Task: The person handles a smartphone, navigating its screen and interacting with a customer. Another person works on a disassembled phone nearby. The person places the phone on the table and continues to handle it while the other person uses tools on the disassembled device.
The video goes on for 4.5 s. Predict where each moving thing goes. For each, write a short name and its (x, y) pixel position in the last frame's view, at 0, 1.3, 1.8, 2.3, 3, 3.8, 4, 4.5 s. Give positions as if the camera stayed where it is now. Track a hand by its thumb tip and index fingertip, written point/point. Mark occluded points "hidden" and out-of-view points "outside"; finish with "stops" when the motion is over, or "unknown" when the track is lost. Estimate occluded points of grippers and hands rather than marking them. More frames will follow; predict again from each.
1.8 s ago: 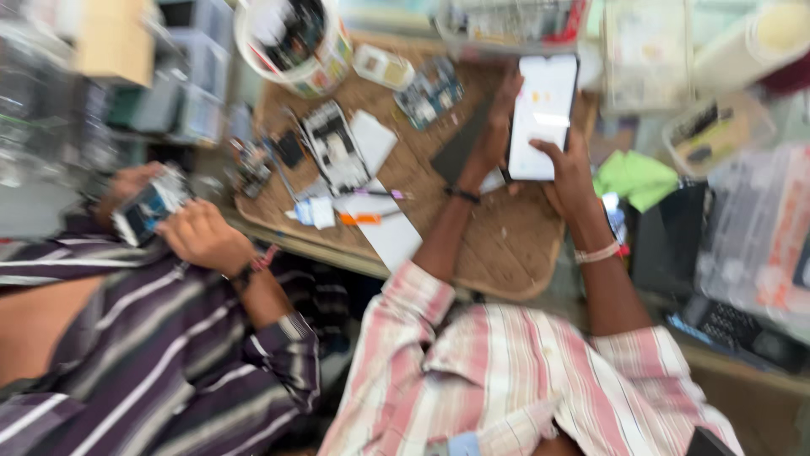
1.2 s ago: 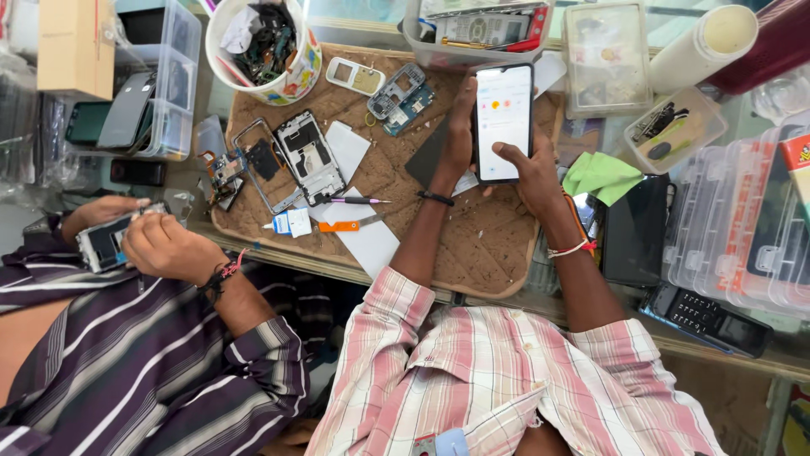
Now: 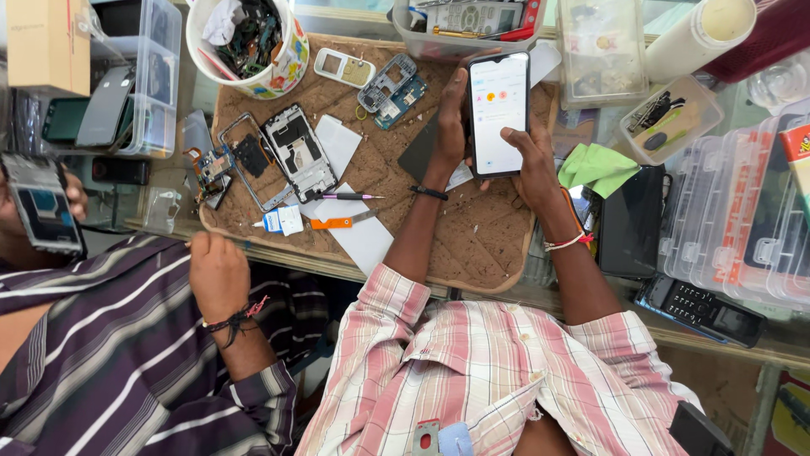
left hand: (459, 76)/(491, 54) (467, 79)/(498, 49) (473, 84)/(498, 47) (472, 89)/(496, 46) (484, 84)/(495, 46) (472, 86)/(495, 44) (471, 85)/(494, 43) (464, 85)/(488, 52)
right hand: (507, 130)/(496, 108) (504, 146)/(498, 113) (498, 137)/(495, 109) (511, 123)/(497, 105) (505, 127)/(496, 104) (520, 121)/(498, 107) (525, 116)/(506, 111) (518, 119)/(506, 95)

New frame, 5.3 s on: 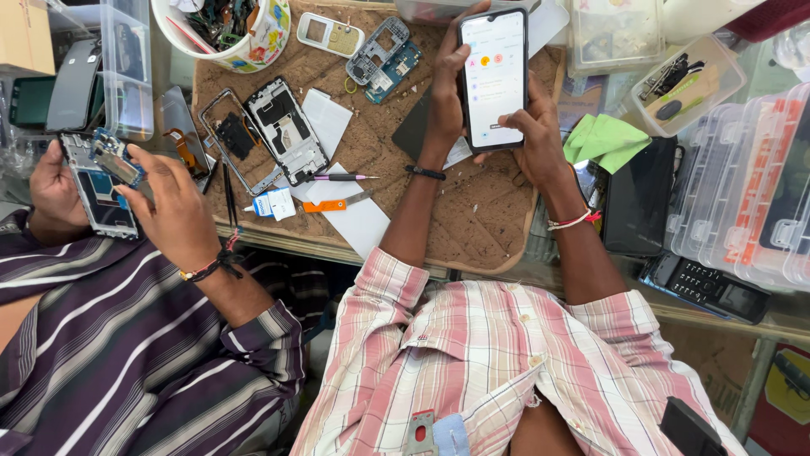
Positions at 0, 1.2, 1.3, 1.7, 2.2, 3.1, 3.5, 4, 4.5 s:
dark blue smartphone: (495, 80) outside outside outside outside outside hidden hidden hidden
left hand: (461, 55)/(483, 8) (519, 46)/(541, 41) (527, 55)/(546, 48) (538, 68)/(549, 54) (522, 62)/(524, 45) (512, 95)/(507, 91) (523, 95)/(516, 75) (534, 85)/(531, 77) (544, 87)/(543, 74)
right hand: (506, 118)/(499, 67) (590, 53)/outside outside outside outside outside outside (398, 117)/(386, 100) (415, 111)/(408, 95)

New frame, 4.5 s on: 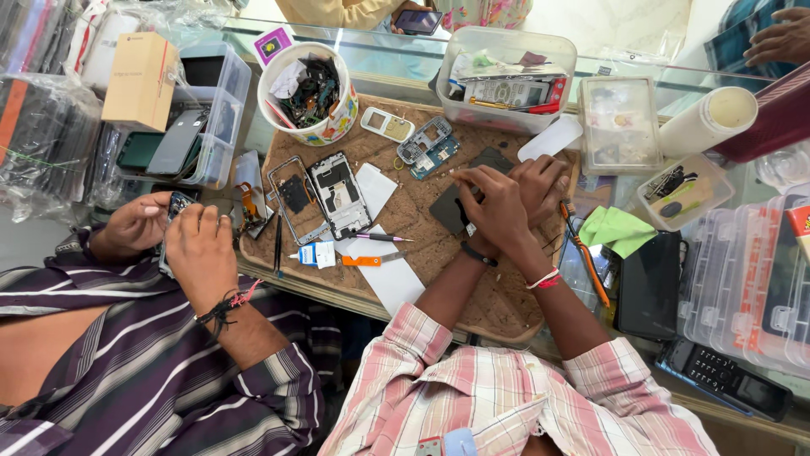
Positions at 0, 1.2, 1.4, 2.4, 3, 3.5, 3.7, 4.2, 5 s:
right hand: (461, 185)/(457, 173) (463, 191)/(461, 183) (466, 188)/(462, 183) (465, 189)/(459, 168) (471, 188)/(458, 166) (481, 189)/(468, 167) (481, 190)/(476, 172) stops

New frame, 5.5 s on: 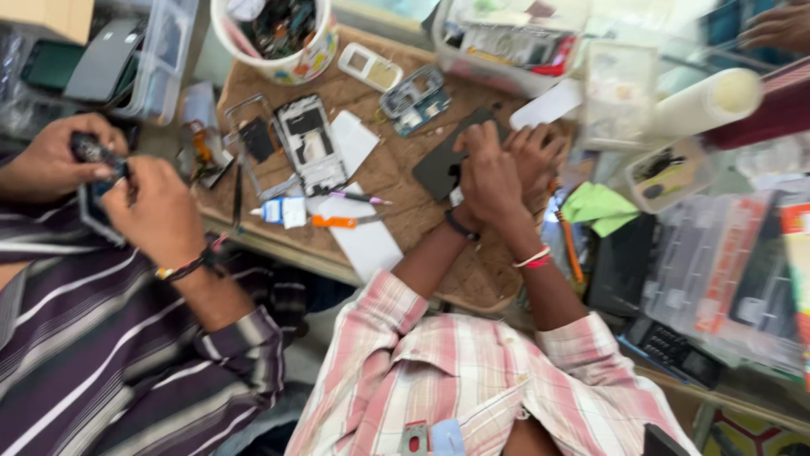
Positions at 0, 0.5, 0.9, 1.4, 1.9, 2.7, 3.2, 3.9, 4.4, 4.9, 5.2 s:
left hand: (560, 158)/(560, 141) (566, 153)/(564, 138) (567, 155)/(564, 141) (559, 159)/(562, 139) (565, 158)/(563, 140) (553, 163)/(552, 144) (544, 160)/(544, 142) (539, 160)/(539, 139) (226, 158)/(202, 145) (546, 158)/(551, 132) (561, 157)/(558, 140)
right hand: (466, 163)/(462, 148) (465, 158)/(460, 133) (474, 158)/(468, 138) (473, 154)/(471, 139) (468, 143)/(466, 131) (514, 153)/(493, 132) (495, 137)/(491, 116) (475, 144)/(481, 123) (452, 162)/(446, 148) (452, 167)/(448, 154) (450, 172)/(446, 157)

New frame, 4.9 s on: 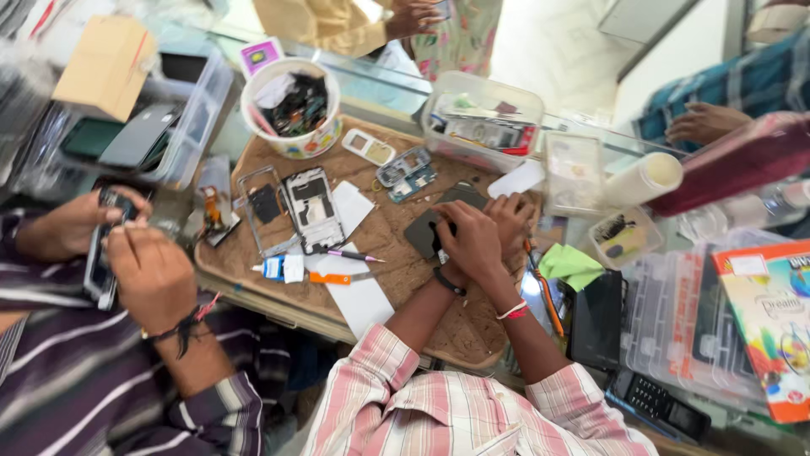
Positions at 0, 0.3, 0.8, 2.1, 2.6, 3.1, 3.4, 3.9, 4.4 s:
left hand: (520, 214)/(522, 194) (532, 216)/(528, 202) stops

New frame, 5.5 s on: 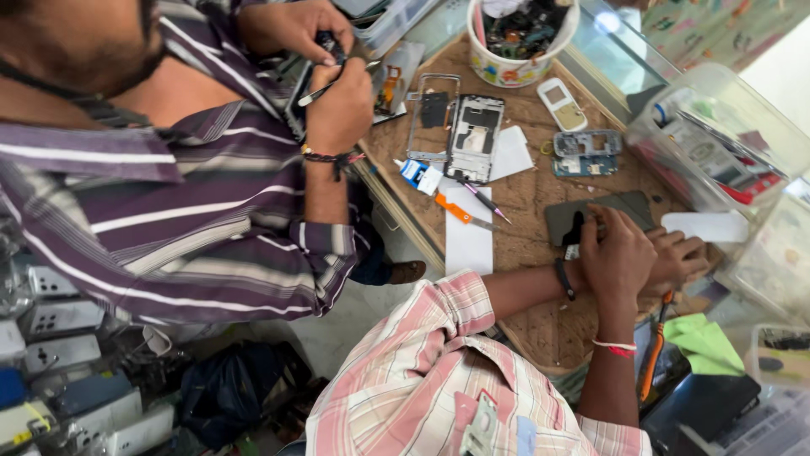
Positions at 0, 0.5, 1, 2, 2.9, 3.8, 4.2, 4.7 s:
left hand: (668, 237)/(668, 224) (619, 211)/(616, 204) (468, 122)/(472, 125) (690, 232)/(693, 222) (730, 275)/(744, 260) (767, 210)/(791, 196) (766, 100)/(778, 97) outside
right hand: (593, 218)/(594, 206) (592, 219)/(593, 207) (590, 220)/(590, 206) (620, 223)/(624, 216) (627, 219)/(629, 210) (734, 237)/(747, 230) (692, 234)/(696, 229) (685, 232)/(689, 227)

